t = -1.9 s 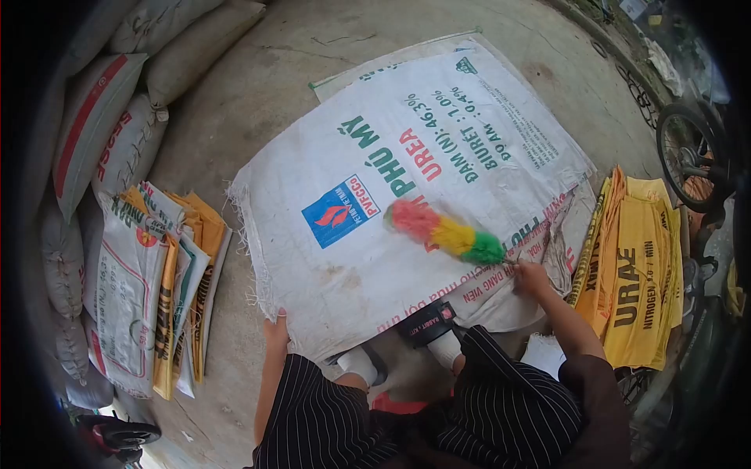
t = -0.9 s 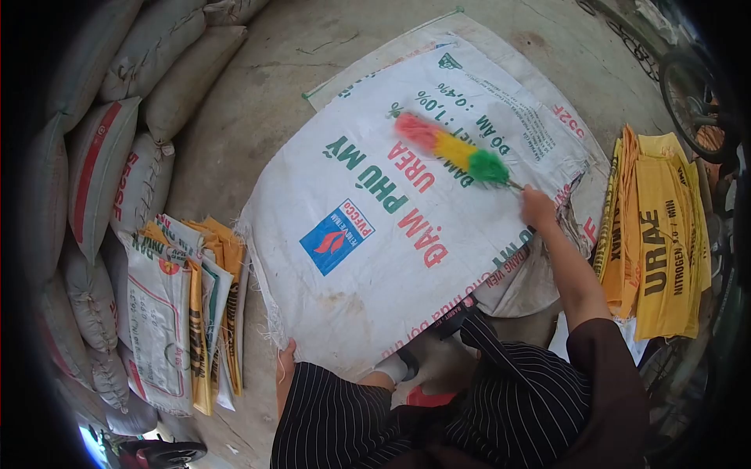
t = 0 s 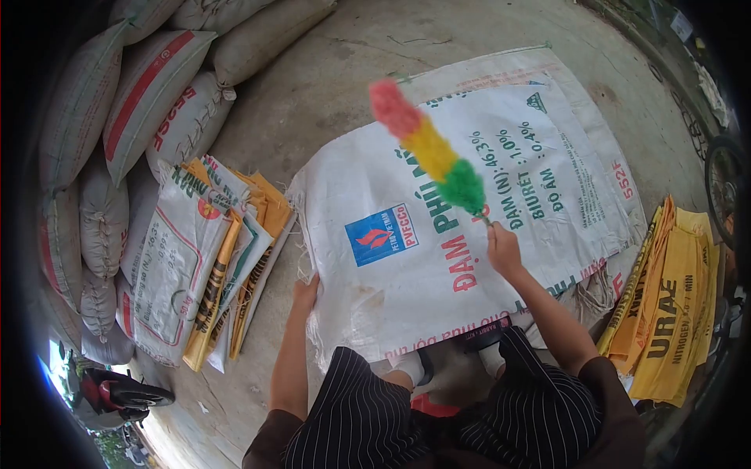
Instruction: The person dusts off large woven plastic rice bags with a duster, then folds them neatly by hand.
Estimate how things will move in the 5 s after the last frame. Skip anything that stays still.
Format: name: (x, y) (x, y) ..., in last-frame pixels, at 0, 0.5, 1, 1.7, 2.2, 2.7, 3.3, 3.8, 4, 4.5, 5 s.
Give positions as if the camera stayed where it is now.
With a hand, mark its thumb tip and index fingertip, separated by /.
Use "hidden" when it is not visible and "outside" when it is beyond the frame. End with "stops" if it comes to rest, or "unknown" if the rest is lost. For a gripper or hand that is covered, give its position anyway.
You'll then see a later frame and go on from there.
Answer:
multicolored feather duster: (433, 155) (529, 124) (381, 200) (615, 168) (507, 230) (592, 190) (646, 161) (540, 179) (416, 321) (616, 207) (384, 262)
white Đạm Phú Mỹ woven bag: (446, 211) (449, 220) (456, 217) (448, 217) (414, 107) (413, 158) (477, 211) (454, 221) (458, 211) (446, 213) (455, 218)
left hand: (316, 275)/(313, 278) (294, 286)/(290, 294) (305, 288)/(298, 294) (301, 255)/(286, 256) (202, 106)/(216, 111) (113, 301)/(117, 283) (316, 283)/(316, 258) (350, 297)/(344, 292) (340, 281)/(331, 289) (310, 284)/(309, 293) (343, 283)/(353, 284)
right hand: (490, 229)/(491, 234) (554, 187)/(555, 193) (464, 233)/(467, 232) (628, 229)/(624, 244) (590, 246)/(594, 259) (573, 126)/(569, 132) (643, 221)/(639, 228) (570, 267)/(570, 279) (503, 317)/(511, 316) (626, 271)/(620, 281) (464, 287)/(472, 288)

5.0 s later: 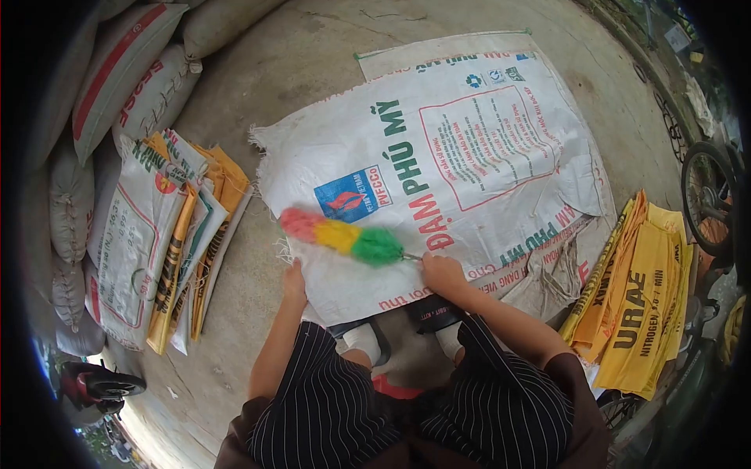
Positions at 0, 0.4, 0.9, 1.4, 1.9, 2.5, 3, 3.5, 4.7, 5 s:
multicolored feather duster: (340, 237) (588, 159) (323, 195) (567, 107) (470, 149) (412, 171) (646, 133) (568, 155) (473, 161) (461, 168)
white Đạm Phú Mỹ woven bag: (417, 193) (413, 196) (405, 188) (408, 192) (409, 175) (381, 183) (463, 145) (445, 160) (433, 169) (426, 170)
left hand: (299, 258)/(310, 260) (274, 268)/(280, 269) (279, 276)/(276, 270) (285, 285)/(284, 288) (273, 213)/(268, 209) (179, 150)/(205, 128) (563, 78)/(522, 45) (393, 194)/(361, 181) (382, 207)/(373, 209) (370, 196)/(370, 189)
right hand: (422, 264)/(431, 266) (581, 213)/(577, 221) (412, 210)/(418, 211) (583, 169)/(582, 179) (506, 220)/(508, 229) (459, 246)/(460, 254) (609, 252)/(576, 241) (555, 223)/(558, 221) (485, 251)/(485, 259) (485, 247)/(486, 255)

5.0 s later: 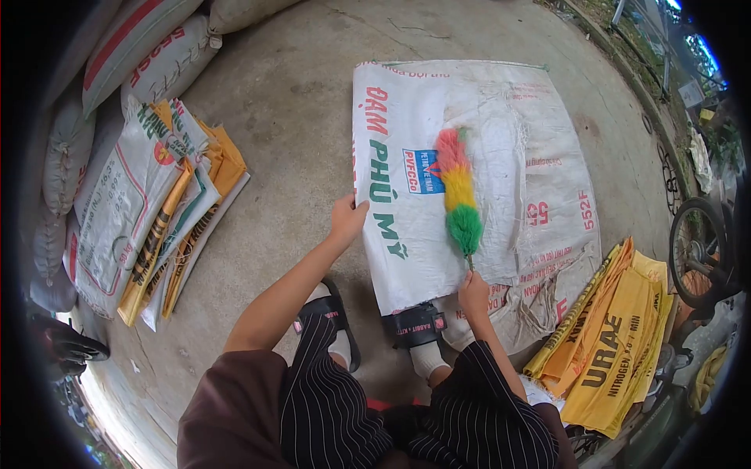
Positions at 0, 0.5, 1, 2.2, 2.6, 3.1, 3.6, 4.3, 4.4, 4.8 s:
multicolored feather duster: (459, 191) (484, 184) (513, 176) (508, 180) (469, 174) (592, 228) (612, 305) (438, 150) (435, 156) (445, 169)
white Đạm Phú Mỹ woven bag: (425, 188) (428, 175) (450, 190) (98, 160) (115, 217) (117, 209) stops
orange URAE woven bag: (589, 319) (589, 319) (589, 319) (589, 319) (589, 319) (589, 319) (581, 333) (570, 280) (553, 268) (542, 260)
left hand: (365, 204)/(366, 197) (480, 211)/(466, 164) (453, 196)/(439, 170) (70, 210)/(67, 211) (127, 225)/(134, 227) (130, 222)/(153, 219) (162, 199)/(174, 202) (433, 256)/(435, 258) (431, 251)/(431, 256) (407, 230)/(419, 227)
right hand: (470, 272)/(469, 279) (460, 270)/(447, 279) (505, 274)/(499, 281) (487, 279)/(477, 291) (468, 277)/(460, 292) (548, 298)/(546, 296) (589, 357)/(601, 367) (454, 277)/(458, 286) (432, 279)/(434, 287) (454, 287)/(450, 275)

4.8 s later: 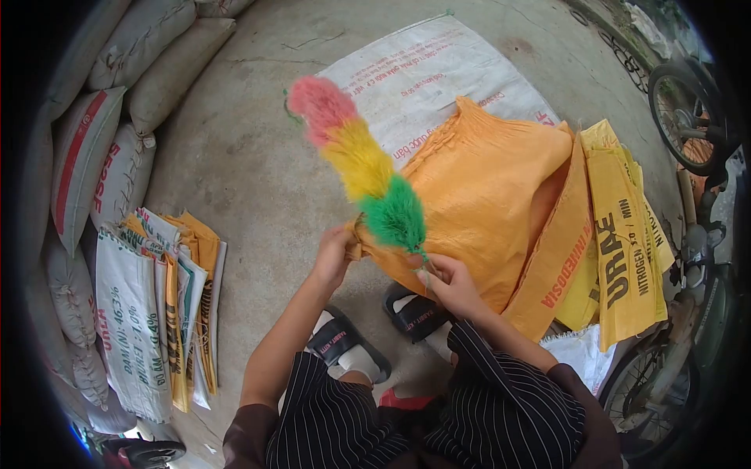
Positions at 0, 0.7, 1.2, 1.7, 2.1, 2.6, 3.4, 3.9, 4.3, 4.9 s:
multicolored feather duster: (359, 166) (460, 164) (409, 206) (527, 7) (514, 95) (337, 296) (540, 116) (378, 178) (509, 86) (358, 136)
orange URAE woven bag: (487, 211) (352, 233) (347, 244) (374, 184) (364, 198) (382, 189) (382, 197) (378, 199) (372, 201) (374, 205)
left hand: (356, 237)/(368, 229) (190, 313)/(193, 310) (248, 352)/(250, 346) (248, 297)/(255, 296) (247, 314)/(258, 312) (262, 316)/(275, 312) (255, 319)/(267, 322) (255, 327)/(266, 332) (253, 323)/(263, 322) (240, 297)/(249, 296)
right hand: (417, 273)/(412, 262) (472, 245)/(481, 251) (491, 247)/(498, 241) (600, 63)/(607, 61) (557, 149)/(564, 157) (428, 286)/(434, 281) (545, 195)/(544, 196) (457, 209)/(461, 211) (528, 163)/(529, 168) (435, 165)/(439, 165)

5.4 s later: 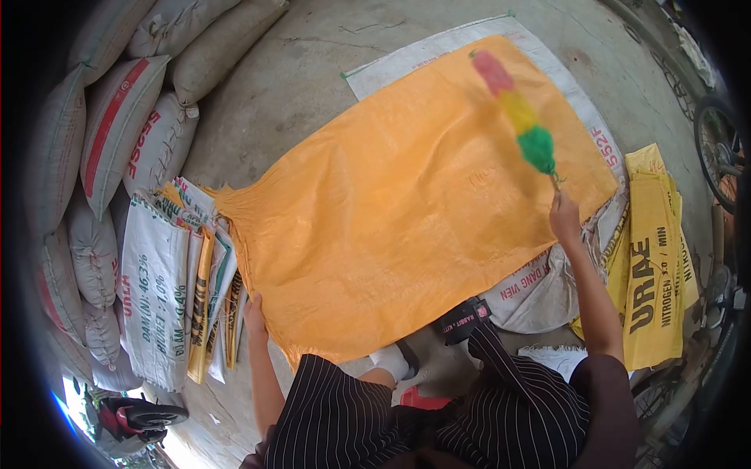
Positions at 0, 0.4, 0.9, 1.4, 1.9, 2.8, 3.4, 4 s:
multicolored feather duster: (519, 114) (391, 207) (581, 127) (628, 149) (439, 259) (416, 153) (390, 123) (474, 239)
orange URAE woven bag: (417, 205) (359, 224) (422, 155) (437, 169) (435, 162) (426, 184) (428, 193) (421, 186)
left hand: (256, 293)/(265, 290) (150, 236)/(155, 197) (488, 49)/(468, 40) (399, 170)/(375, 152) (393, 262)/(388, 267) (374, 274)/(375, 273) (365, 284)/(366, 283) (326, 152)/(326, 149)
right hand: (556, 193)/(558, 201) (450, 279)/(456, 280) (572, 227)/(550, 232) (579, 239)/(566, 235) (513, 285)/(519, 286) (493, 200)/(496, 204) (458, 175)/(461, 176) (569, 257)/(573, 276)

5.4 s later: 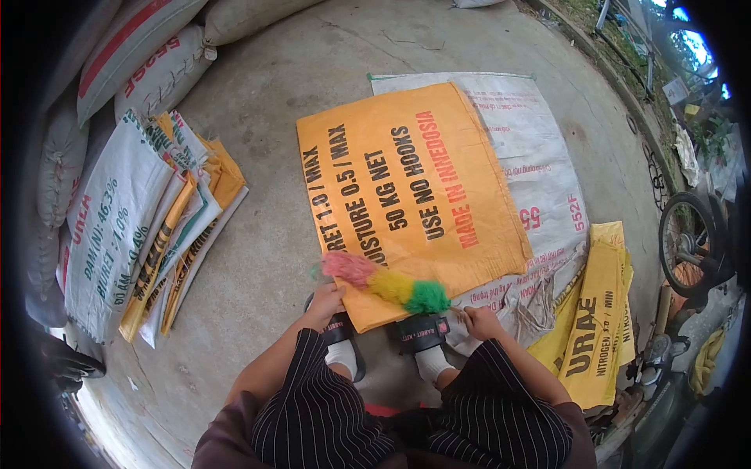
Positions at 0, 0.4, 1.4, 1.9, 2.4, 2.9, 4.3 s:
multicolored feather duster: (390, 286) (550, 203) (339, 211) (467, 130) (435, 215) (404, 235) (518, 146)
orange URAE woven bag: (411, 199) (409, 206) (401, 209) (403, 215) (405, 212) (402, 204) (394, 205)
left hand: (344, 288)/(352, 285) (339, 292)/(347, 294) (339, 300)/(343, 304) (340, 294)/(344, 297) (320, 215)/(325, 205) (393, 171)/(396, 153) (368, 215)/(384, 191)
right hand: (463, 316)/(467, 318) (530, 275)/(525, 281) (424, 217)/(430, 220) (493, 200)/(493, 209) (464, 295)/(462, 304) (453, 300)/(456, 312) (505, 249)/(506, 252)

